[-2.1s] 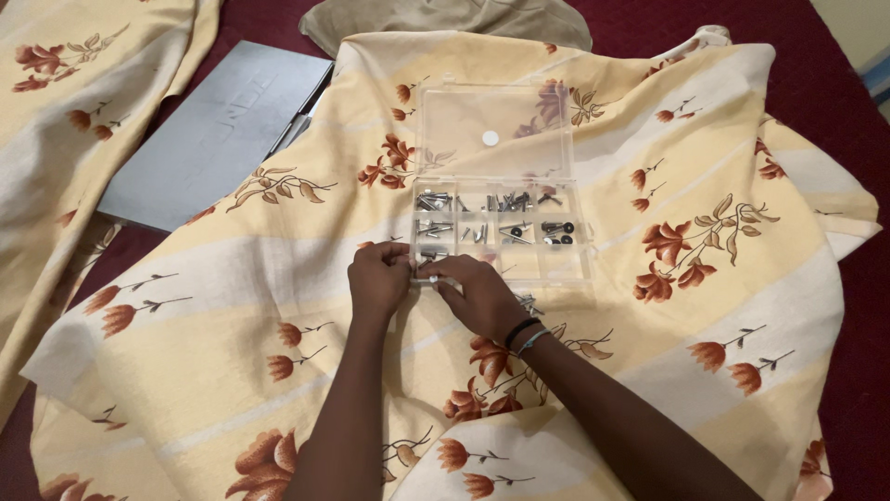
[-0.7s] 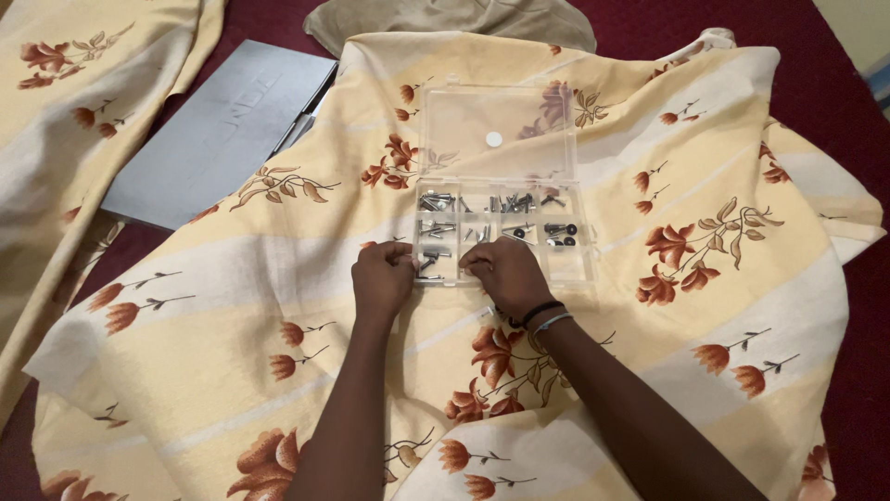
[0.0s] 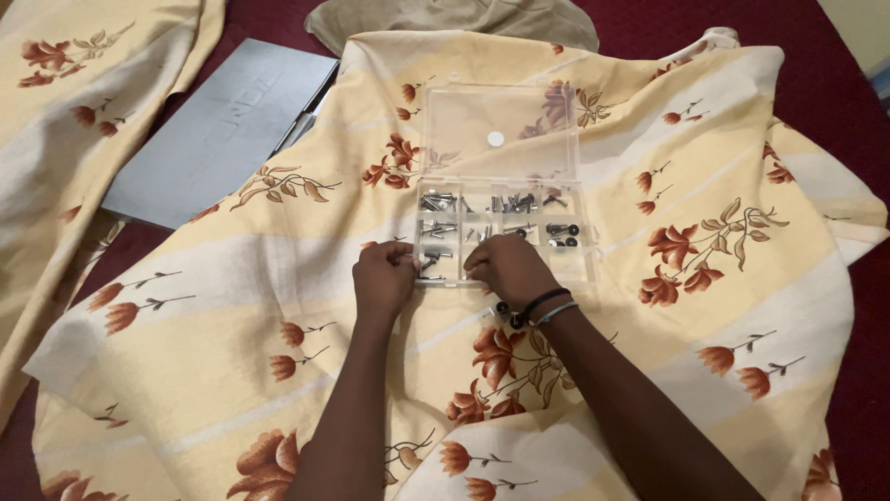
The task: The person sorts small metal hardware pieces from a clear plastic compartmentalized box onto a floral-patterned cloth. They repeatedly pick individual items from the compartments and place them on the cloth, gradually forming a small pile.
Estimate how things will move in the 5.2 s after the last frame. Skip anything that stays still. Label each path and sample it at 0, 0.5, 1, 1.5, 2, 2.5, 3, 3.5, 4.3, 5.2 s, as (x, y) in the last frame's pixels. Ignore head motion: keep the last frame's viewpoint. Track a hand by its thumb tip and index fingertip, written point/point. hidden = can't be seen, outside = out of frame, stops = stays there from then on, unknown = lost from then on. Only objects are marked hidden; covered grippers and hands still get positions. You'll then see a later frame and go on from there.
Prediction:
small silver screw: hidden hidden hidden hidden hidden hidden (466, 266) (466, 268) hidden (532, 295)
right hand: (474, 273)/(470, 271) (474, 256)/(473, 261) (475, 260)/(467, 265) (478, 260)/(470, 267) (470, 260)/(464, 261) (472, 258)/(465, 259) (467, 262)/(464, 259) (466, 266)/(463, 265) (476, 259)/(469, 261) (542, 290)/(541, 290)

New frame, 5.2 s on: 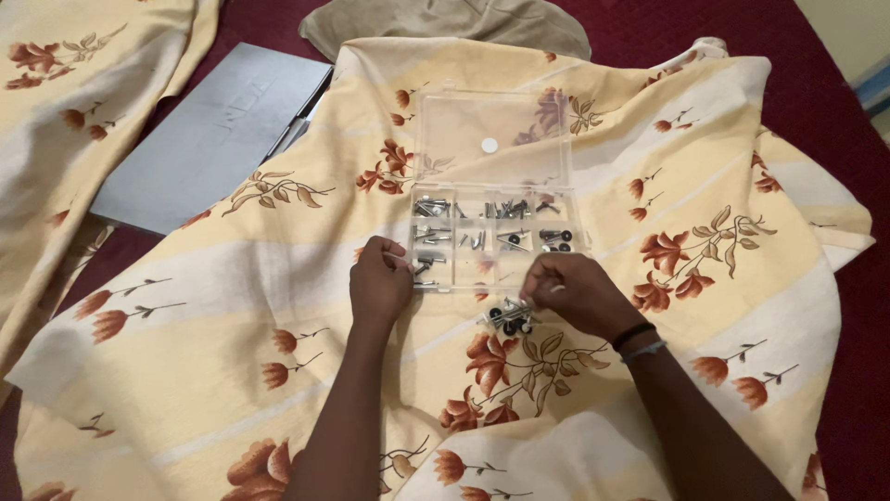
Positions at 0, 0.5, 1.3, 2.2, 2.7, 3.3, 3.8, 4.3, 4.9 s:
left hand: (407, 267)/(400, 258) (416, 270)/(420, 257) (390, 262)/(411, 252) (420, 294)/(436, 278) (422, 295)/(439, 281) (430, 291)/(440, 275) (413, 291)/(432, 276) stops

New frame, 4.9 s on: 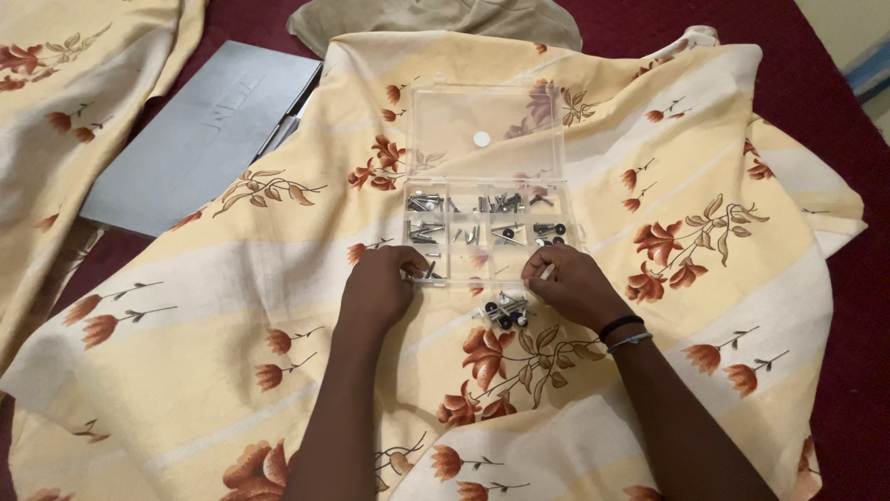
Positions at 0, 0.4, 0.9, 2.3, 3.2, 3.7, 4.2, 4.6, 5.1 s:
short gray metal screw: (434, 274) (432, 275) (440, 271) (496, 292) hidden hidden hidden hidden hidden
dark metal bolt: hidden hidden hidden (407, 271) hidden hidden hidden hidden (477, 278)
left hand: (404, 280)/(425, 267) (416, 272)/(430, 263) (437, 259)/(442, 251) (493, 287)/(493, 286) (420, 275)/(435, 259) (421, 284)/(431, 273) (422, 284)/(431, 273) (422, 274)/(429, 272) (462, 269)/(465, 271)

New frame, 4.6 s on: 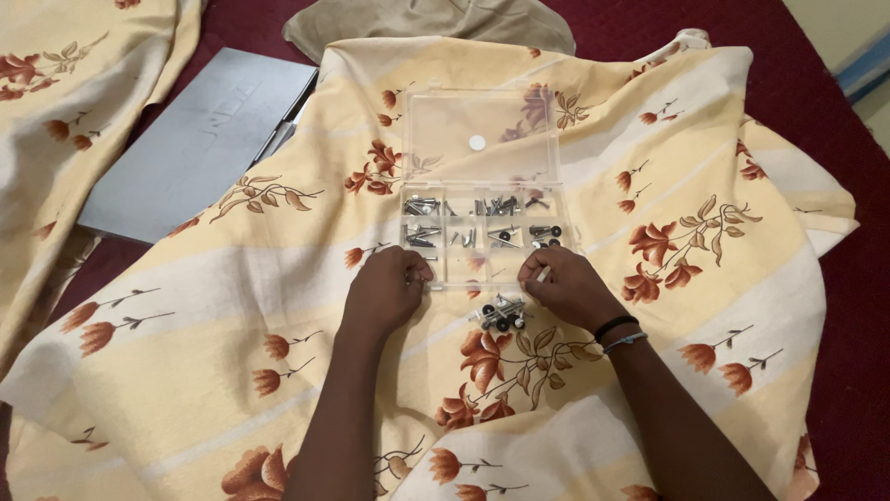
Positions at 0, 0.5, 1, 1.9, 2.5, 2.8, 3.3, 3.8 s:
dark metal bolt: hidden (474, 280) (490, 308) hidden hidden hidden hidden hidden
left hand: (418, 277)/(426, 275) (458, 271)/(461, 273) (489, 307)/(490, 302) (392, 252)/(412, 239) (394, 274)/(417, 260) (405, 282)/(420, 266) stops

